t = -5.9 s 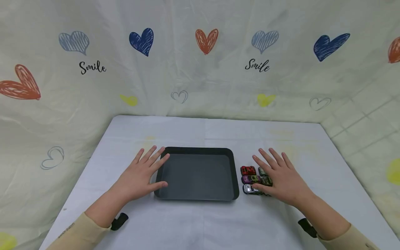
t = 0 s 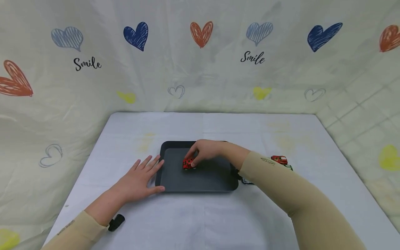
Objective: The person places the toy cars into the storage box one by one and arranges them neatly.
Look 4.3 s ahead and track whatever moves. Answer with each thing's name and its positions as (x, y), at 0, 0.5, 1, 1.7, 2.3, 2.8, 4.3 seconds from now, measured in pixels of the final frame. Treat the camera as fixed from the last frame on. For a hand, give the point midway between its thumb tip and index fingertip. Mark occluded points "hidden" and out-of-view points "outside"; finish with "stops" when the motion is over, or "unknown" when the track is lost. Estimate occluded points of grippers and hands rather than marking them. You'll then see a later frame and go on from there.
red toy car: (189, 164) (180, 173) (173, 175) stops
right hand: (193, 164) (184, 174) (177, 176) (174, 174) (182, 166) (205, 157) (253, 169)

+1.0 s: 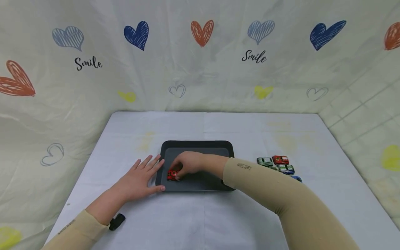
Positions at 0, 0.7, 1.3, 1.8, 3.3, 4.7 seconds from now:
purple toy car: (249, 171) (249, 171) (249, 171) (249, 171) (249, 171) (246, 162)
right hand: (177, 175) (174, 174) (182, 166) (205, 157) (254, 169) (251, 162)

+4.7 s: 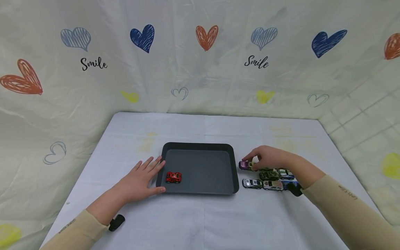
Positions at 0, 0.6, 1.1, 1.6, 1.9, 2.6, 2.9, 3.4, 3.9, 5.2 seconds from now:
purple toy car: (248, 165) (233, 161) (214, 164) (201, 172) (197, 176) stops
right hand: (253, 166) (238, 161) (218, 165) (206, 173) (200, 176) (199, 178) (199, 175) (204, 167) (224, 163) (258, 183)

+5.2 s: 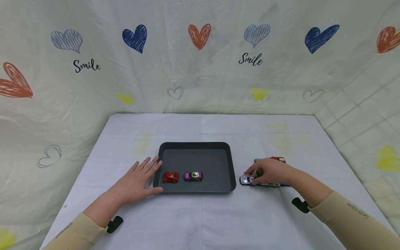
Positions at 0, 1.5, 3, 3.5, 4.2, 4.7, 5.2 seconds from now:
white and black toy car: (249, 180) (236, 165) (217, 176) stops
right hand: (255, 181) (240, 167) (221, 177) (222, 170) (243, 161) (265, 161) (266, 162)

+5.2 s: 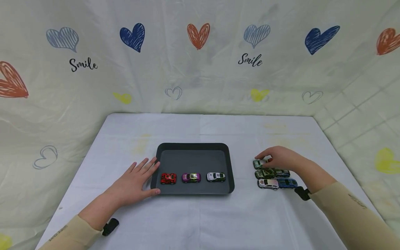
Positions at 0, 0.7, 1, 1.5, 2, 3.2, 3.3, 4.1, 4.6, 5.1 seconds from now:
pale mint green toy car: (261, 163) (259, 164) (257, 162) (254, 158) (235, 152) (179, 158) (177, 160) (168, 166) stops
right hand: (264, 164) (263, 164) (261, 162) (258, 158) (239, 152) (181, 158) (179, 160) (171, 165) (172, 159) (184, 148)

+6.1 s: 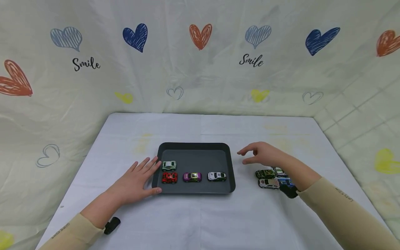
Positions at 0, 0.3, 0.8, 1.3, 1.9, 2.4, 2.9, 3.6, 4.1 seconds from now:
dark green camouflage toy car: (265, 174) (265, 174) (264, 173) (264, 172) (263, 168) (258, 163) (241, 156) (204, 151) (192, 157)
right hand: (246, 159) (261, 164) (269, 173) (270, 174) (269, 170) (265, 163) (247, 155) (209, 152) (196, 158)

